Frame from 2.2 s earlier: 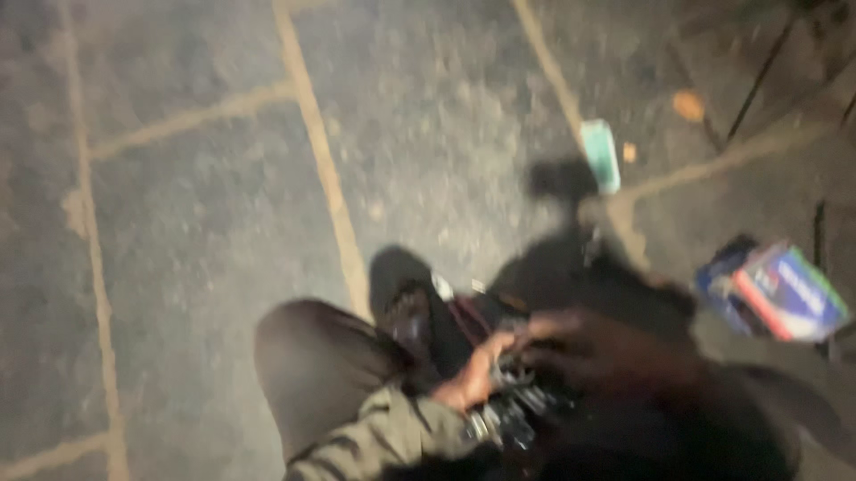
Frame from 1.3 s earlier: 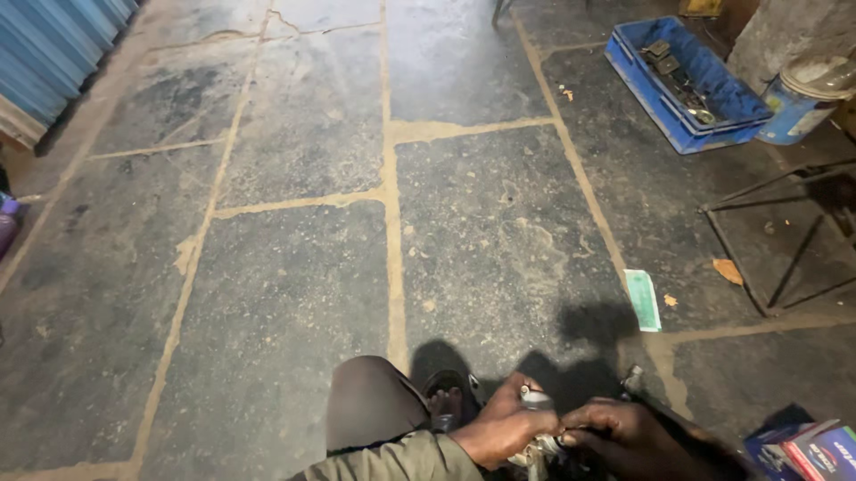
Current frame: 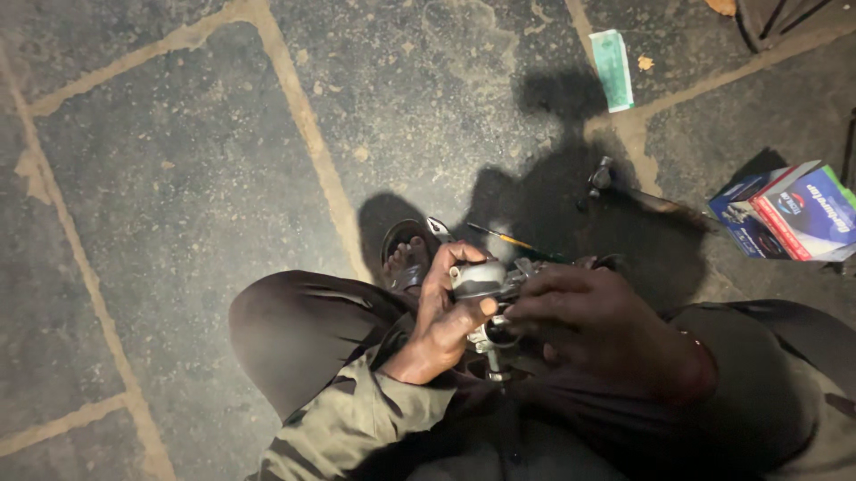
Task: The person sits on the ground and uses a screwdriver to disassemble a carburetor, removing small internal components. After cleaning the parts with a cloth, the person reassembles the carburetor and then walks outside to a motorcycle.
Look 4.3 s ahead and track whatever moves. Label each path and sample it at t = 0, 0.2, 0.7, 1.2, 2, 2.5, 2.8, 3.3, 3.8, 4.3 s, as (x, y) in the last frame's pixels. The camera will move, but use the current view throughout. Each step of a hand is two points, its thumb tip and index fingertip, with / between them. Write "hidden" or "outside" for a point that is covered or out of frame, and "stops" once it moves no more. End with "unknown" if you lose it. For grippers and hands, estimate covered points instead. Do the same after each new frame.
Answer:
silver metal carburetor: (487, 310) (486, 312) (486, 316) (486, 318) (494, 318) (481, 314) (479, 316) (490, 313) (466, 268) (453, 270)
left hand: (492, 303)/(480, 260) (493, 302)/(475, 260) (491, 302)/(475, 261) (491, 307)/(474, 264) (500, 315)/(480, 259) (483, 312)/(464, 261) (480, 312)/(464, 263) (485, 275)/(473, 267) (493, 293)/(473, 278) (420, 252)/(402, 237)
right hand: (536, 347)/(515, 316) (540, 345)/(512, 320) (527, 343)/(509, 317) (519, 347)/(506, 322) (528, 342)/(527, 324) (528, 366)/(521, 341) (514, 363)/(506, 341) (558, 263)/(543, 260) (498, 265)/(483, 278) (517, 285)/(502, 280)

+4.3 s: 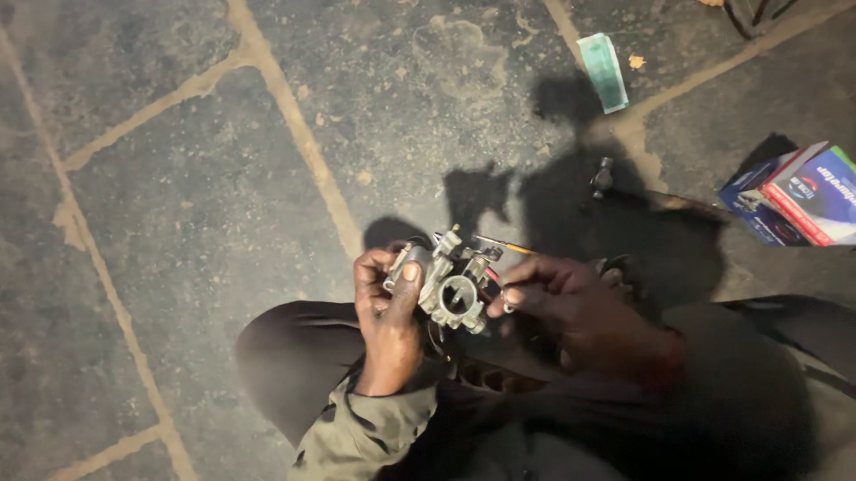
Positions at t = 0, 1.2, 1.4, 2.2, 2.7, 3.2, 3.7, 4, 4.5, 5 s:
silver metal carburetor: (445, 286) (480, 313) (482, 318) (493, 338) (493, 346) (494, 342) (495, 342) (495, 343) (498, 353) (508, 363)
small metal clip: (510, 306) (489, 321) (491, 326) hidden hidden hidden hidden hidden hidden hidden
left hand: (411, 270)/(394, 258) (459, 274)/(462, 270) (462, 280)/(466, 277) (473, 300)/(474, 294) (481, 302)/(484, 297) (483, 301)/(484, 298) (485, 301)/(488, 299) (482, 300)/(483, 297) (483, 307)/(491, 308) (486, 316)/(496, 316)
right hand: (509, 295)/(496, 291) (502, 328)/(494, 313) (503, 330)/(501, 317) (510, 344)/(517, 335) (506, 352)/(500, 331) (519, 364)/(503, 341) (510, 355)/(511, 340) (508, 354)/(503, 335) (506, 356)/(506, 339) (566, 283)/(549, 275)

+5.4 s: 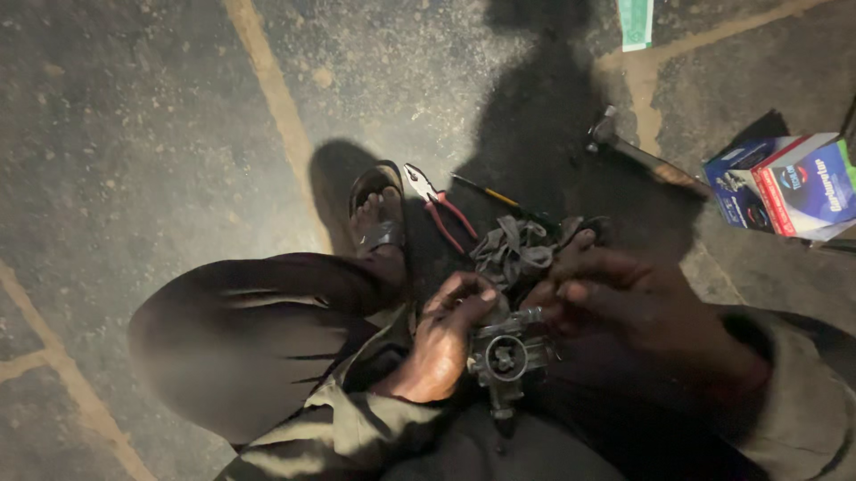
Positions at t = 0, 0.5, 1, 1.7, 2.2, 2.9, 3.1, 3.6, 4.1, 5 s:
silver metal carburetor: (507, 351) (500, 350) (495, 335) (492, 320) (493, 352) (498, 361) (497, 359) (496, 362) (490, 333) (473, 310)
left hand: (486, 297)/(493, 295) (479, 293)/(486, 295) (473, 282)/(484, 279) (471, 271)/(481, 272) (473, 295)/(478, 292) (490, 307)/(491, 306) (491, 306)/(494, 306) (493, 308)/(495, 310) (475, 288)/(475, 293) (466, 288)/(450, 278)
right hand: (573, 292)/(551, 283) (550, 342)/(532, 329) (543, 330)/(523, 306) (541, 340)/(533, 323) (541, 371)/(525, 352) (527, 394)/(512, 373) (524, 394)/(513, 376) (524, 389)/(519, 374) (522, 361)/(521, 344) (507, 336)/(506, 316)

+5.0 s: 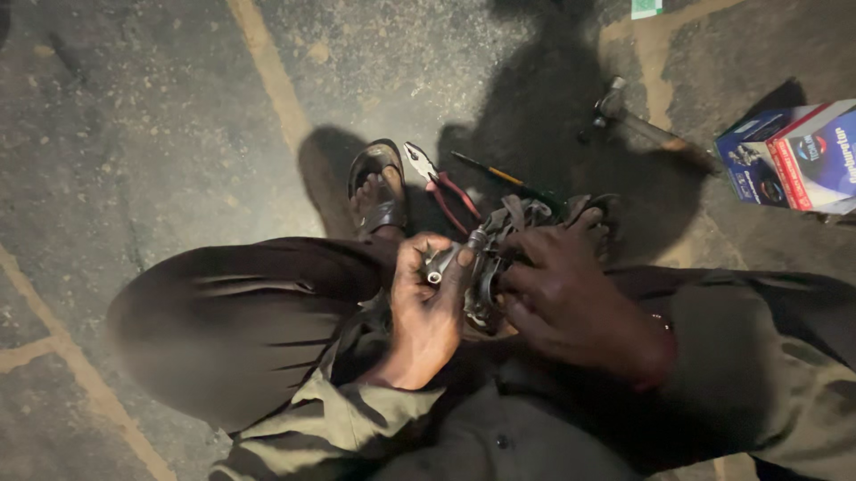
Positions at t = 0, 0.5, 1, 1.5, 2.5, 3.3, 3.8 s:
silver metal carburetor: (473, 281) (466, 273) (488, 282) (434, 282) (505, 345) (475, 300) (480, 300)
left hand: (465, 259)/(449, 249) (444, 252)/(430, 238) (513, 351)/(531, 354) (393, 234)/(396, 202) (501, 295)/(522, 266) (475, 263)/(461, 224) (476, 268)/(462, 225)
right hand: (508, 306)/(507, 286) (536, 289)/(546, 283) (512, 288)/(505, 251) (574, 208)/(555, 212) (522, 225)/(510, 230) (507, 367)/(503, 334) (503, 367)/(506, 340)

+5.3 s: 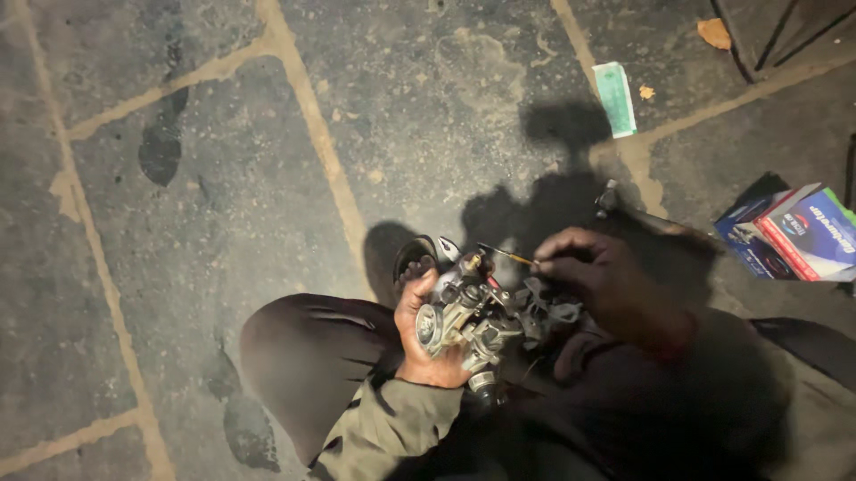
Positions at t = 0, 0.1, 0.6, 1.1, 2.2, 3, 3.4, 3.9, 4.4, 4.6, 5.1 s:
silver metal carburetor: (468, 321) (471, 328) (501, 335) (525, 308) (532, 238) (525, 230) (501, 219) (516, 233) (512, 249) (506, 251) (510, 287)
small metal clip: (534, 266) (530, 267) (544, 269) (614, 225) (642, 228) (628, 225) (626, 231) (617, 236) (598, 244) stops
left hand: (431, 272)/(479, 261) (438, 274)/(490, 266) (473, 276)/(493, 263) (516, 239)/(563, 215) (486, 228)/(516, 208) (478, 231)/(516, 213) (474, 236)/(500, 225) (486, 256)/(535, 234) (485, 271)/(539, 252) (459, 254)/(523, 239) (447, 262)/(536, 278)
right hand: (549, 270)/(541, 266) (544, 270)/(531, 264) (556, 270)/(542, 265) (634, 229)/(610, 237) (665, 233)/(646, 229) (649, 233)/(636, 231) (648, 234)/(634, 234) (637, 244)/(626, 240) (620, 250)/(609, 244) (612, 252)/(602, 248) (614, 255)/(604, 247)

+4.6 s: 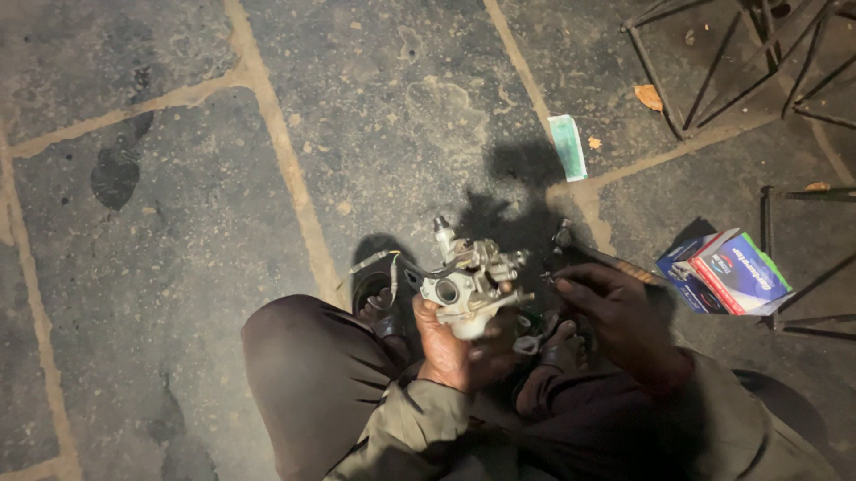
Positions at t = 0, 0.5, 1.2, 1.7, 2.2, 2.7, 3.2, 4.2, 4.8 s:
silver metal carburetor: (467, 283) (469, 317) (469, 370) (464, 333) (473, 322) (490, 345) (504, 358) (511, 322) (498, 321)
small metal clip: (547, 278) (549, 279) (546, 290) (552, 305) (556, 325) (575, 339) (546, 340) (541, 323) (537, 324)
left hand: (422, 286)/(483, 272) (410, 293)/(493, 309) (405, 313)/(484, 321) (410, 298)/(474, 292) (415, 317)/(463, 287) (445, 310)/(506, 308) (455, 321)/(528, 336) (475, 332)/(491, 286) (513, 346)/(479, 288)
right hand: (563, 285)/(555, 281) (565, 288)/(557, 281) (561, 298)/(555, 292) (568, 309)/(558, 304) (581, 334)/(570, 324) (603, 362)/(594, 344) (568, 343)/(559, 332) (557, 327)/(544, 316) (556, 327)/(552, 314)

